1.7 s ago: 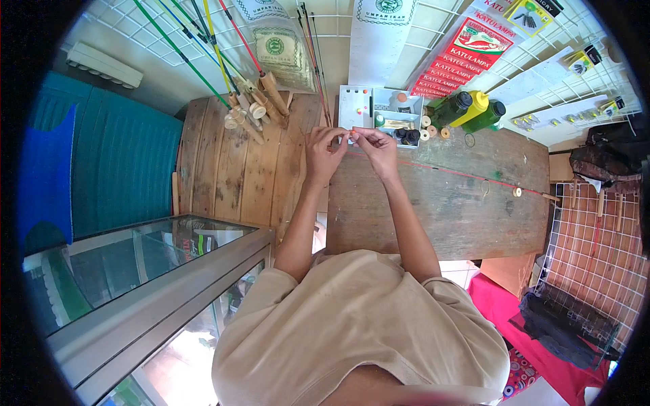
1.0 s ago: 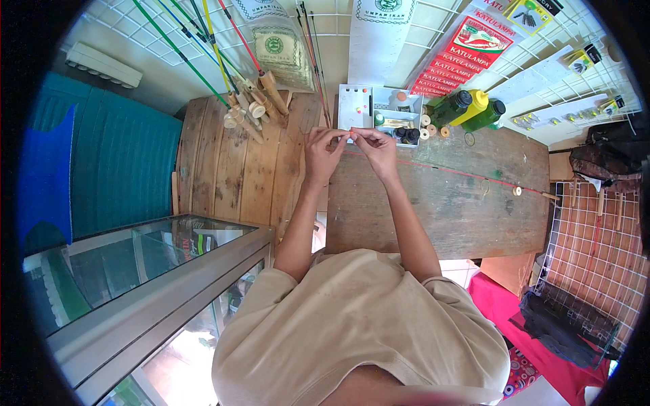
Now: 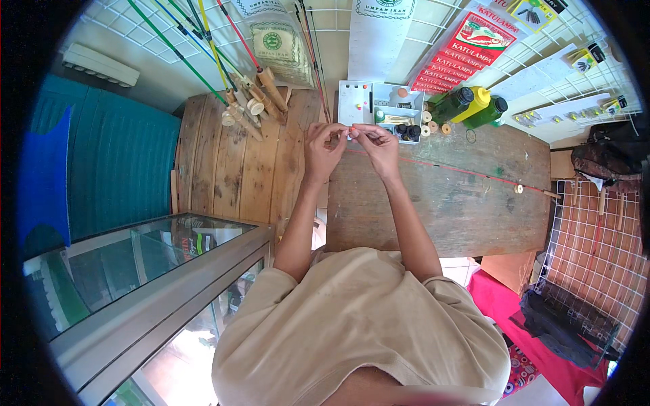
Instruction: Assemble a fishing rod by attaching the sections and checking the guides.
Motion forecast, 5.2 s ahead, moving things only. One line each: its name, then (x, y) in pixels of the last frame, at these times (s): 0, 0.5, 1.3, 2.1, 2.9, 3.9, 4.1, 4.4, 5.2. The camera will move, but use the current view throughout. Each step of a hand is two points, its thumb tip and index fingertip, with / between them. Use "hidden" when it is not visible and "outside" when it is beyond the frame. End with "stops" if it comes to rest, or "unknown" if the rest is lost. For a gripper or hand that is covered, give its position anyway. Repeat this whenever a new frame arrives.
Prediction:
small orange bead: (354, 132) (354, 132) (353, 132) (352, 134) (349, 134) (340, 137) (327, 136) (310, 139) (305, 144)
left hand: (345, 134)/(345, 129) (344, 134)/(344, 128) (343, 134)/(344, 128) (343, 135)/(343, 129) (340, 137)/(342, 131) (340, 139)/(338, 133) (328, 139)/(325, 134) (310, 140)/(307, 135) (304, 145)/(302, 140)
right hand: (356, 133)/(353, 125) (355, 133)/(353, 125) (354, 132)/(353, 125) (353, 135)/(350, 127) (353, 136)/(350, 131) (352, 132)/(352, 130) (356, 123)/(353, 123) (351, 120)/(349, 122) (368, 122)/(365, 123)

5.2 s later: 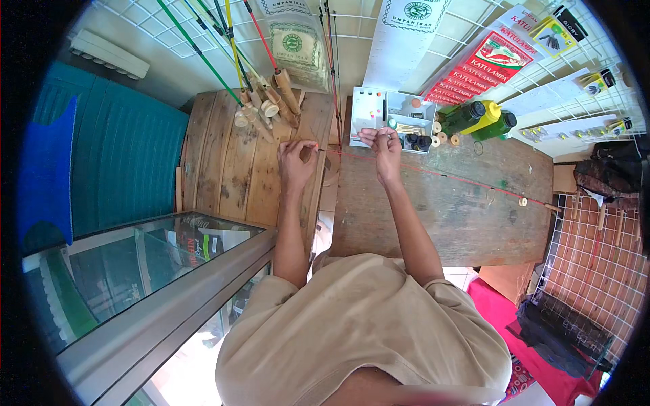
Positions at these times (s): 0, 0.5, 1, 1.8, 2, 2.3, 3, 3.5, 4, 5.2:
left hand: (315, 149)/(313, 144) (314, 152)/(308, 149) (314, 151)/(312, 145) (315, 153)/(315, 147) (314, 154)/(314, 149) (322, 153)/(320, 145) (380, 163)/(379, 158) (377, 161)/(379, 156) (349, 151)/(348, 147) (320, 149)/(319, 144)
right hand: (380, 129)/(377, 130) (381, 128)/(375, 131) (384, 130)/(378, 131) (397, 136)/(392, 137) (396, 137)/(391, 138) (390, 142)/(386, 143) (389, 160)/(388, 158) (382, 162)/(383, 153) (386, 147)/(386, 146) (350, 143)/(347, 138)

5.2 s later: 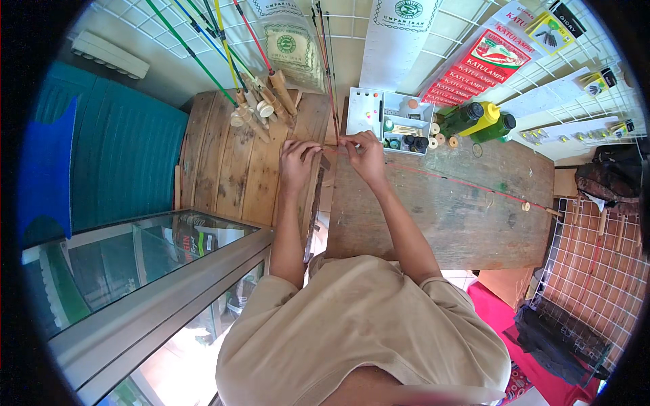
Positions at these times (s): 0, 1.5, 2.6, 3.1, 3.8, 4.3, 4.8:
right hand: (346, 144)/(343, 138) (367, 132)/(362, 123) (352, 137)/(353, 133) (351, 135)/(345, 131) (328, 149)/(329, 146) (338, 138)/(333, 132) (334, 139)/(332, 140)

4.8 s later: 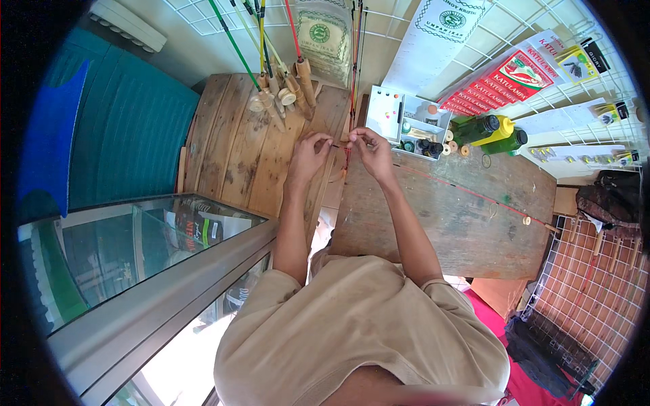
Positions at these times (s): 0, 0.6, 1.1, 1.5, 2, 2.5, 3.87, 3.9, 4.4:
right hand: (352, 135)/(349, 135) (340, 139)/(338, 135) (342, 144)/(342, 141) (336, 149)/(337, 143) (342, 146)/(342, 145) (336, 148)/(338, 146) stops

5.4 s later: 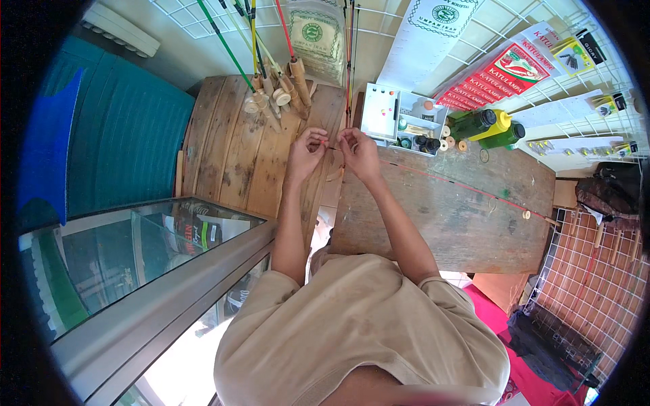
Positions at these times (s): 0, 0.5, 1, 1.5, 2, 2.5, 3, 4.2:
right hand: (340, 139)/(341, 138) (366, 129)/(367, 128) (386, 122)/(384, 123) (395, 120)/(394, 121) (396, 125)/(393, 126) (395, 125)/(392, 126) (396, 126)/(393, 127) (404, 133)/(402, 135)

